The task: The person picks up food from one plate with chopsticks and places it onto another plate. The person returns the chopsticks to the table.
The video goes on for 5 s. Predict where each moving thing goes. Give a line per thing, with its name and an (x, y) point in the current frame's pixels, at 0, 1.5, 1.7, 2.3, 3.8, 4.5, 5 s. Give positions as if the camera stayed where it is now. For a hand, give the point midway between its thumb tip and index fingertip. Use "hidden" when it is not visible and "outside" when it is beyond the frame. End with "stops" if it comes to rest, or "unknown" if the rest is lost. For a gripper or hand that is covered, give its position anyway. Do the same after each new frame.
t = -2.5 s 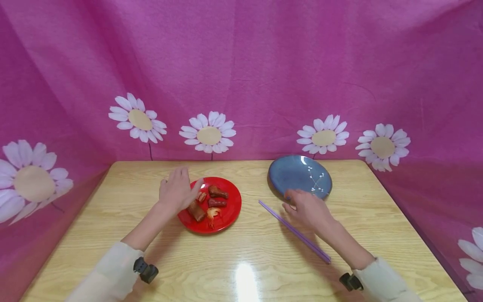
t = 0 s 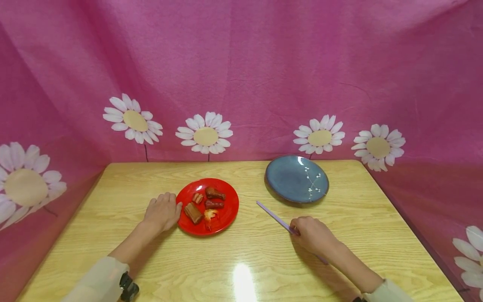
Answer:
pair of purple chopsticks: (291, 231) (292, 227) (293, 223) (290, 214) (281, 213) (292, 202) (283, 198)
right hand: (293, 230) (296, 227) (296, 224) (291, 215) (279, 209) (286, 190) (281, 193)

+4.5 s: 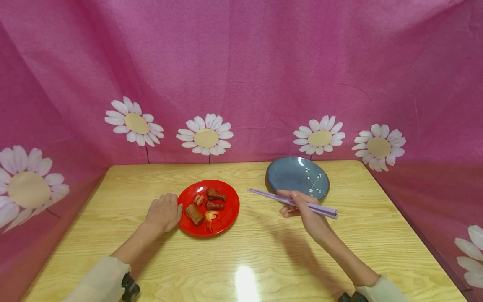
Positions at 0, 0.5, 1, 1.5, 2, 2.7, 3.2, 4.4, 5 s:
pair of purple chopsticks: (292, 202) (283, 199) (273, 198) (261, 198) (255, 197) (250, 197) (248, 196) (257, 193) (281, 183)
dark red chicken drumstick: (214, 206) (214, 206) (214, 206) (214, 206) (214, 206) (214, 206) (214, 205) (219, 198) (237, 183)
right hand: (286, 190) (281, 194) (271, 193) (261, 192) (255, 190) (250, 190) (249, 187) (261, 182) (282, 173)

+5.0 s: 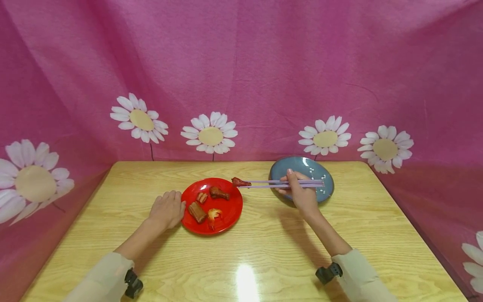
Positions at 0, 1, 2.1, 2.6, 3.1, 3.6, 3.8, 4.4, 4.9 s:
pair of purple chopsticks: (285, 184) (319, 183) (327, 187) (328, 187) (325, 185) (305, 183) (294, 184) (275, 187) (267, 187)
dark red chicken drumstick: (241, 182) (279, 177) (289, 181) stops
right hand: (286, 174) (323, 174) (328, 177) (328, 178) (325, 176) (304, 176) (292, 176) (275, 179) (266, 179)

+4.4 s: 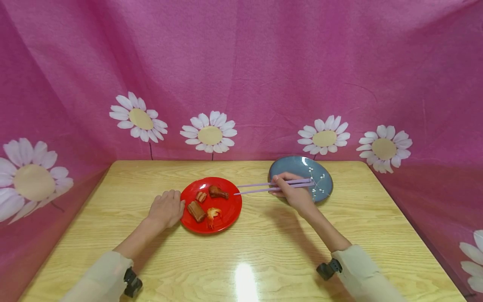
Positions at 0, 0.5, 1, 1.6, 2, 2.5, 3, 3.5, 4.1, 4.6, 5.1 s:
pair of purple chopsticks: (274, 186) (266, 186) (258, 188) (253, 188) (252, 188) (252, 189) (259, 186) (277, 179) (298, 176) (311, 177) (322, 179)
brown chicken drumstick: (218, 192) (218, 192) (218, 192) (218, 192) (217, 191) (216, 191) (220, 186) (233, 175) (253, 170) (268, 168) (280, 168)
right hand: (275, 179) (266, 178) (258, 179) (254, 179) (254, 179) (256, 179) (263, 176) (278, 170) (298, 167) (313, 168) (325, 169)

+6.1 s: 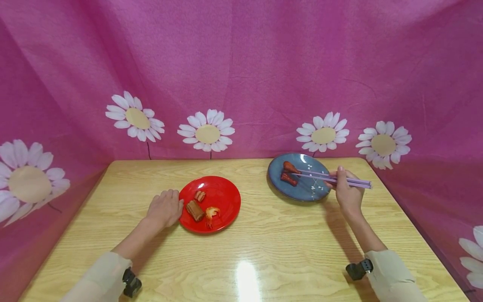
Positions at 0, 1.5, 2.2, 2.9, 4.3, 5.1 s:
pair of purple chopsticks: (331, 179) (330, 181) (331, 181) (310, 179) (260, 193) (249, 196)
right hand: (333, 169) (333, 171) (334, 172) (308, 172) (260, 185) (248, 190)

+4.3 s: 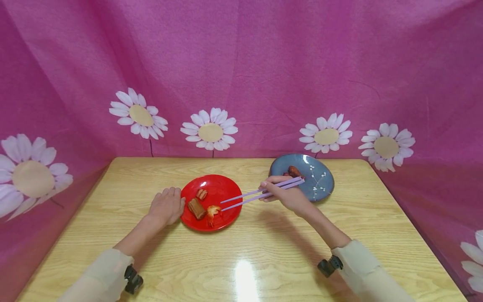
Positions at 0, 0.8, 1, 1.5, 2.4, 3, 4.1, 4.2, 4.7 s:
pair of purple chopsticks: (263, 193) (252, 195) (249, 196) (247, 195) (246, 191) (247, 186) (250, 182) stops
orange shrimp: (213, 211) (213, 211) (213, 211) (213, 211) (216, 210) (223, 204) (223, 202) stops
right hand: (263, 185) (250, 190) (249, 190) (245, 191) (245, 185) (248, 176) (251, 171) (252, 170) (255, 170)

